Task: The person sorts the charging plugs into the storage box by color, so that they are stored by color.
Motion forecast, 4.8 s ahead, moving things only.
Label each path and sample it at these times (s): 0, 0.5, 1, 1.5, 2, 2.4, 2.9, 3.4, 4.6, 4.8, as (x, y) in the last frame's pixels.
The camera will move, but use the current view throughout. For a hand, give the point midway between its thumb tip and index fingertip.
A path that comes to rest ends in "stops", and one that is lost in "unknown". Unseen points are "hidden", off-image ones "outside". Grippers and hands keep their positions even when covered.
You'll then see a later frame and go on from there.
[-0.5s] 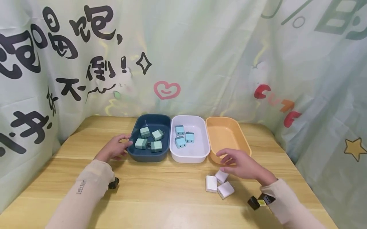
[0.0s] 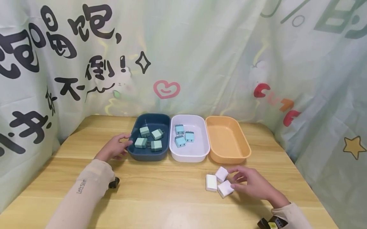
white charging plug: (226, 189) (226, 189) (226, 189) (225, 190) (227, 179) (228, 171) (226, 158) (223, 145) (217, 132) (216, 132)
right hand: (232, 181) (234, 191) (231, 192) (231, 192) (234, 181) (234, 173) (233, 159) (229, 147) (222, 134) (222, 134)

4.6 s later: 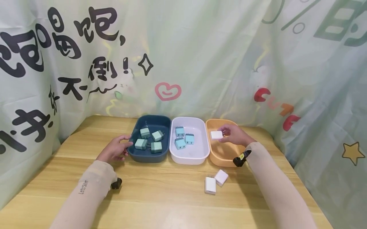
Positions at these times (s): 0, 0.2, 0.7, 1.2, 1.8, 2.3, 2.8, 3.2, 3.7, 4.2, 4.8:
right hand: (222, 137) (222, 137) (222, 139) (222, 139) (225, 136) (230, 144) (232, 169) (229, 177) (224, 178) (222, 181) (225, 178)

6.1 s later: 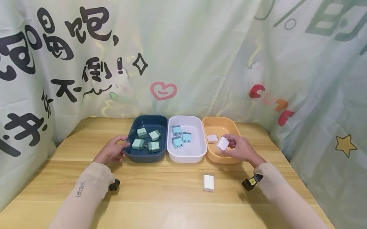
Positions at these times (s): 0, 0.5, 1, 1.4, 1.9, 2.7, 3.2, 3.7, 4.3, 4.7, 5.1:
white charging plug: (223, 144) (221, 136) (219, 133) (220, 135) (222, 136) (225, 139) stops
right hand: (225, 146) (224, 138) (221, 136) (223, 137) (226, 138) (228, 135) (229, 140) (227, 155) (217, 176) (213, 184) (213, 186)

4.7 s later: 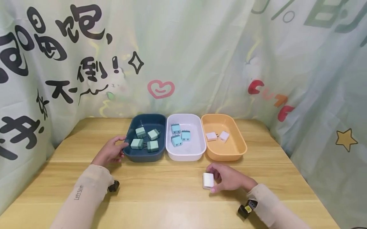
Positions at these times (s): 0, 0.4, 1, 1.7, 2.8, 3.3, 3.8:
white charging plug: (208, 181) (208, 180) (210, 173) (212, 159) (214, 136) (213, 130) (212, 127)
right hand: (212, 183) (212, 184) (214, 178) (216, 163) (218, 140) (217, 134) (217, 131)

